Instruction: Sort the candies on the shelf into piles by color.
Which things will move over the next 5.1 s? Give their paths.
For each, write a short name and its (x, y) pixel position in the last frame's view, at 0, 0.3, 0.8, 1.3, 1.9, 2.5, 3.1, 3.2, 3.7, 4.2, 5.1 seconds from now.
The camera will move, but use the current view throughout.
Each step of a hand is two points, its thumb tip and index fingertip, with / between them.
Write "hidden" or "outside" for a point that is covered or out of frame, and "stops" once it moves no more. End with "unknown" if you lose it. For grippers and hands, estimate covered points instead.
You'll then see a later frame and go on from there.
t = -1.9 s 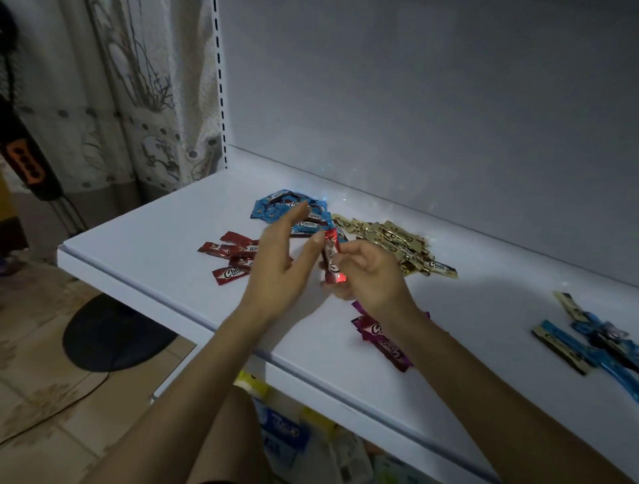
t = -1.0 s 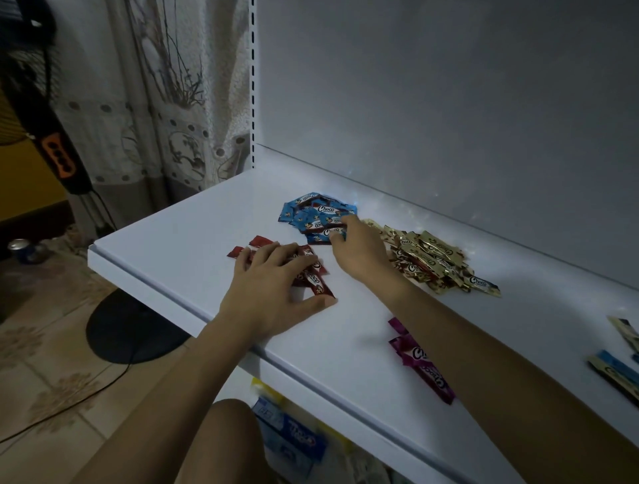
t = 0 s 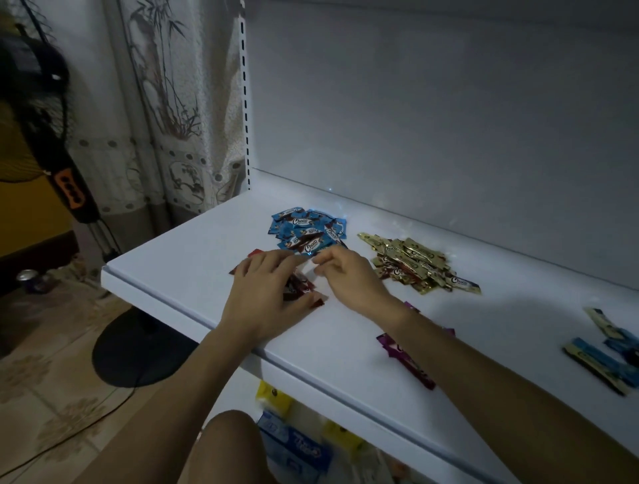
bunch of mixed candies: (606, 353) (606, 353) (593, 352) (579, 370) (590, 374) (606, 364) (597, 369) (604, 362) (637, 371) stops
blue candy: hidden hidden hidden hidden hidden hidden (624, 298) (631, 303) outside outside (332, 219)
gold candy: hidden hidden hidden hidden hidden hidden (635, 313) outside outside (625, 331) (312, 236)
red candy: hidden hidden hidden hidden hidden hidden (597, 344) (600, 351) (613, 397) (614, 375) (325, 287)
left hand: (321, 294)/(307, 262) (407, 296)/(394, 256) outside/(628, 328) outside/(623, 316) outside/(633, 330) outside/(630, 358) (602, 307)/(599, 304) (608, 311)/(607, 314) (623, 353)/outside (614, 322)/(619, 344) (310, 241)/(328, 252)
right hand: (322, 262)/(313, 261) (410, 279)/(398, 252) outside (604, 330)/(589, 331) outside/(621, 346) outside/(631, 341) (587, 373)/(590, 346) (601, 362)/(609, 342) outside/(637, 328) outside (330, 206)/(325, 202)

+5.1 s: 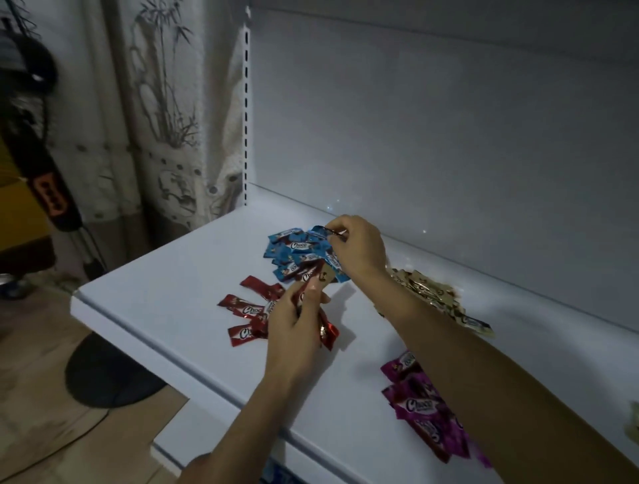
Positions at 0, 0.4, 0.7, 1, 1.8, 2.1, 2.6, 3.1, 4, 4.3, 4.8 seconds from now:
blue candy: (335, 250) (337, 272) hidden hidden hidden hidden hidden hidden hidden hidden hidden
gold candy: (316, 277) (311, 273) (357, 287) (433, 285) (439, 302) (439, 302) (439, 302) (439, 302) hidden hidden hidden
red candy: (326, 331) (329, 331) (343, 353) (347, 342) (349, 324) (343, 323) (302, 319) (298, 318) (291, 316) stops
blue candy: hidden hidden hidden hidden (322, 326) (317, 323) (242, 329) (294, 335) (431, 310) (435, 304) (343, 244)
gold candy: hidden hidden hidden hidden hidden hidden hidden hidden (389, 280) (386, 315) (349, 292)
left hand: (312, 278)/(330, 289) (312, 278)/(332, 279) (351, 299)/(366, 308) (351, 319)/(363, 301) (358, 313)/(357, 302) (345, 300)/(351, 297) (260, 296)/(273, 300) (278, 306)/(295, 291) (389, 287)/(405, 282) (387, 309)/(378, 327) (346, 289)/(362, 303)
right hand: (332, 233)/(327, 228) (337, 234)/(324, 239) (363, 273)/(358, 278) (441, 274)/(435, 274) (422, 301)/(419, 299) (354, 326)/(350, 314) (321, 313)/(314, 308) (305, 341)/(303, 320) (422, 308)/(427, 312) (432, 299)/(431, 293) (344, 250)/(344, 253)

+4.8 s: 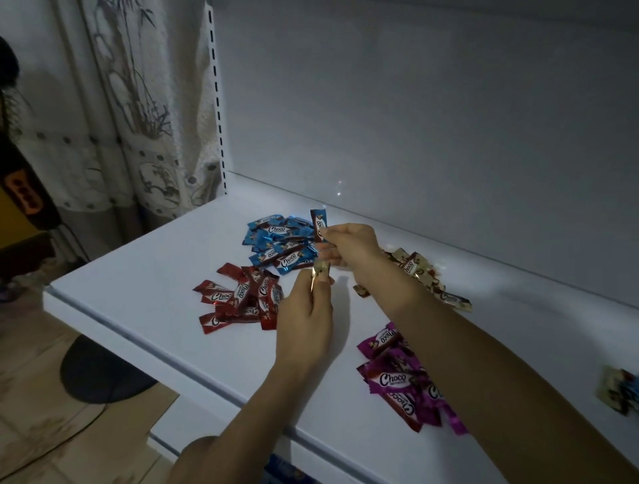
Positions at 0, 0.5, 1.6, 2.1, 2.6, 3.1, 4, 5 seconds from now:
bunch of mixed candies: (621, 390) (621, 390) (621, 390) (630, 389) (594, 371) (636, 421) (571, 340) (305, 293)
blue candy: (319, 227) (317, 245) hidden hidden hidden hidden hidden hidden
gold candy: (319, 271) (320, 282) (426, 285) hidden hidden hidden hidden hidden
red candy: hidden hidden hidden hidden hidden hidden outside (438, 269)
blue candy: hidden hidden hidden hidden hidden hidden (626, 351) (318, 299)
left hand: (319, 269)/(336, 283) (330, 278)/(328, 256) (416, 324)/(395, 297) (635, 431)/(610, 364) outside/(619, 366) outside outside (341, 280)/(344, 303)
right hand: (320, 232)/(321, 235) (326, 254)/(327, 264) (466, 293)/(480, 308) outside (607, 388)/(614, 373) outside outside (434, 272)/(431, 272)

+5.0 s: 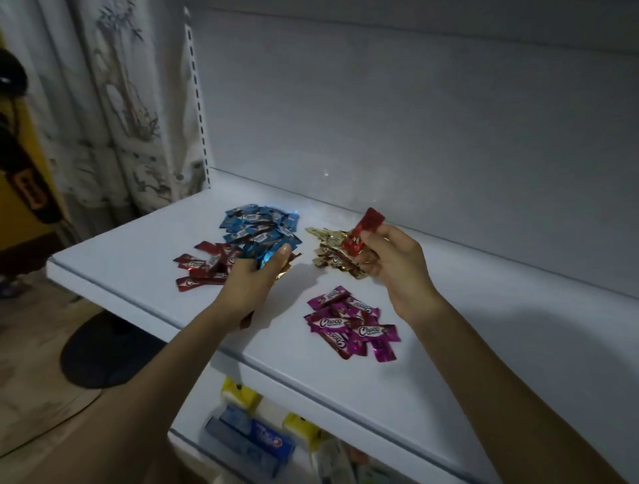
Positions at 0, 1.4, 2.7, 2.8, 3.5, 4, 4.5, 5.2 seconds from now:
bunch of mixed candies: (266, 261) (240, 261) (274, 255) (280, 262) (258, 248) (262, 246) (280, 259) hidden
red candy: (362, 232) (211, 256) hidden hidden hidden hidden hidden hidden
red candy: hidden (254, 250) (224, 243) stops
blue candy: hidden (234, 256) (278, 250) (283, 251) (297, 224) hidden hidden hidden
blue candy: (268, 257) (248, 257) (279, 260) (282, 263) (254, 249) (264, 234) (304, 237) (281, 235)
gold candy: hidden (262, 271) (294, 265) (299, 274) (273, 250) (273, 250) (288, 258) (287, 259)
left hand: (287, 242)/(289, 260) (261, 244)/(271, 249) (295, 245)/(297, 262) (297, 252)/(301, 260) (264, 231)/(271, 255) (252, 233)/(270, 253) (274, 234)/(283, 238) (261, 240)/(279, 238)
right hand: (361, 235)/(359, 235) (275, 259)/(271, 247) (262, 230)/(262, 233) (281, 260)/(277, 249) (304, 225)/(306, 223) (268, 223)/(263, 228) (316, 231)/(314, 235) (294, 258)/(298, 266)

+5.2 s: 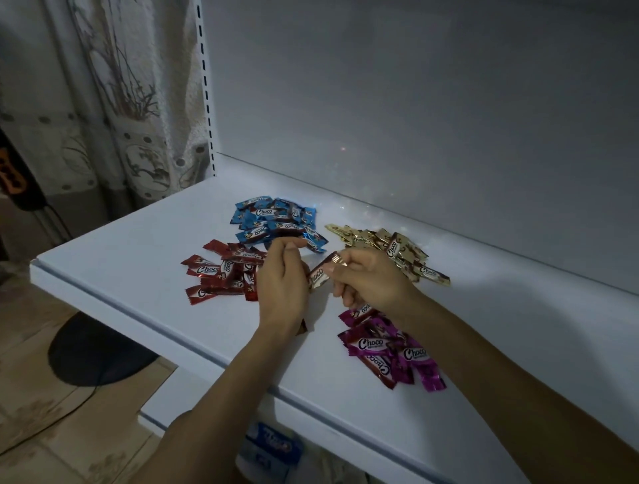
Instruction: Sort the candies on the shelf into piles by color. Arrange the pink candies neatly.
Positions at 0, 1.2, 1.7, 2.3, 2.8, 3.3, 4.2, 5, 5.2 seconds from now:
gold candy: (323, 270) (392, 251) (392, 251) (392, 251) hidden hidden hidden hidden hidden
gold candy: hidden (297, 294) (319, 294) (346, 293) (390, 232) (386, 234) (380, 238) (380, 238) hidden
blue candy: hidden (297, 273) (322, 275) (334, 277) (329, 264) (334, 260) (302, 249) stops
bunch of pink candies: (386, 349) (386, 349) (386, 349) (386, 349) (386, 349) (386, 349) (386, 349) (503, 403) (538, 400)
left hand: (286, 244)/(307, 242) (274, 236)/(313, 222) (281, 229)/(337, 231) (333, 244)/(343, 254) (325, 253)/(339, 259) (342, 268)/(339, 244) (343, 272)/(358, 266) (468, 384)/(441, 318) (479, 376)/(468, 330)
right hand: (326, 267)/(331, 276) (285, 304)/(301, 294) (298, 282)/(310, 300) (335, 274)/(336, 272) (383, 226)/(382, 222) (362, 216)/(360, 232) (396, 254)/(382, 252) (447, 353)/(433, 333) (467, 349)/(464, 333)

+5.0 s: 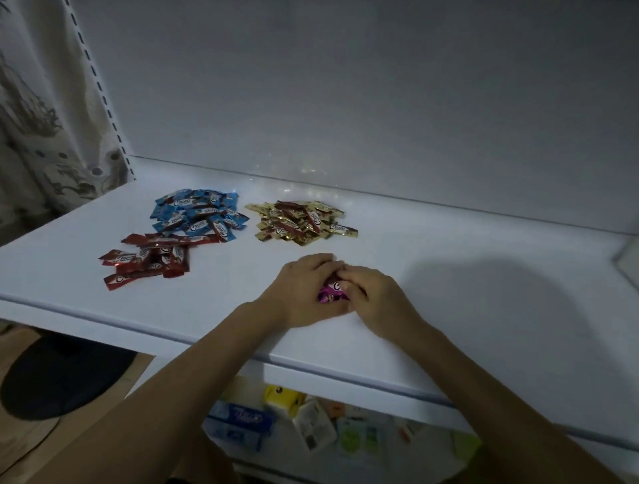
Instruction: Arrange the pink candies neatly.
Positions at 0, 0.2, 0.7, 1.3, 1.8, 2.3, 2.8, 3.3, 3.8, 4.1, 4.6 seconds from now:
bunch of pink candies: (332, 289) (356, 282) (381, 268) (394, 263) (387, 258) (435, 256) (435, 266) (437, 262) (422, 248) (419, 242) (425, 245)
pink candy: hidden hidden hidden (428, 273) (427, 268) (464, 274) (484, 264) (489, 237) (505, 237) stops
pink candy: hidden hidden hidden (390, 301) (383, 299) (436, 298) (429, 311) (434, 306) (431, 296) (462, 269) (485, 284)
left hand: (353, 302)/(343, 261) (363, 295)/(363, 265) (392, 284)/(391, 255) (406, 264)/(401, 243) (397, 255)/(389, 237) (444, 258)/(439, 240) (445, 263)/(438, 243) (443, 260)/(440, 243) (427, 245)/(419, 233) (426, 244)/(420, 232) (431, 246)/(426, 231)
right hand: (343, 285)/(335, 273) (360, 279)/(359, 268) (384, 270)/(394, 254) (430, 267)/(430, 263) (426, 276)/(432, 249) (484, 277)/(468, 265) (467, 272)/(470, 255) (483, 253)/(484, 240) (430, 286)/(430, 296) (485, 270)/(481, 270) (519, 303)/(498, 275)

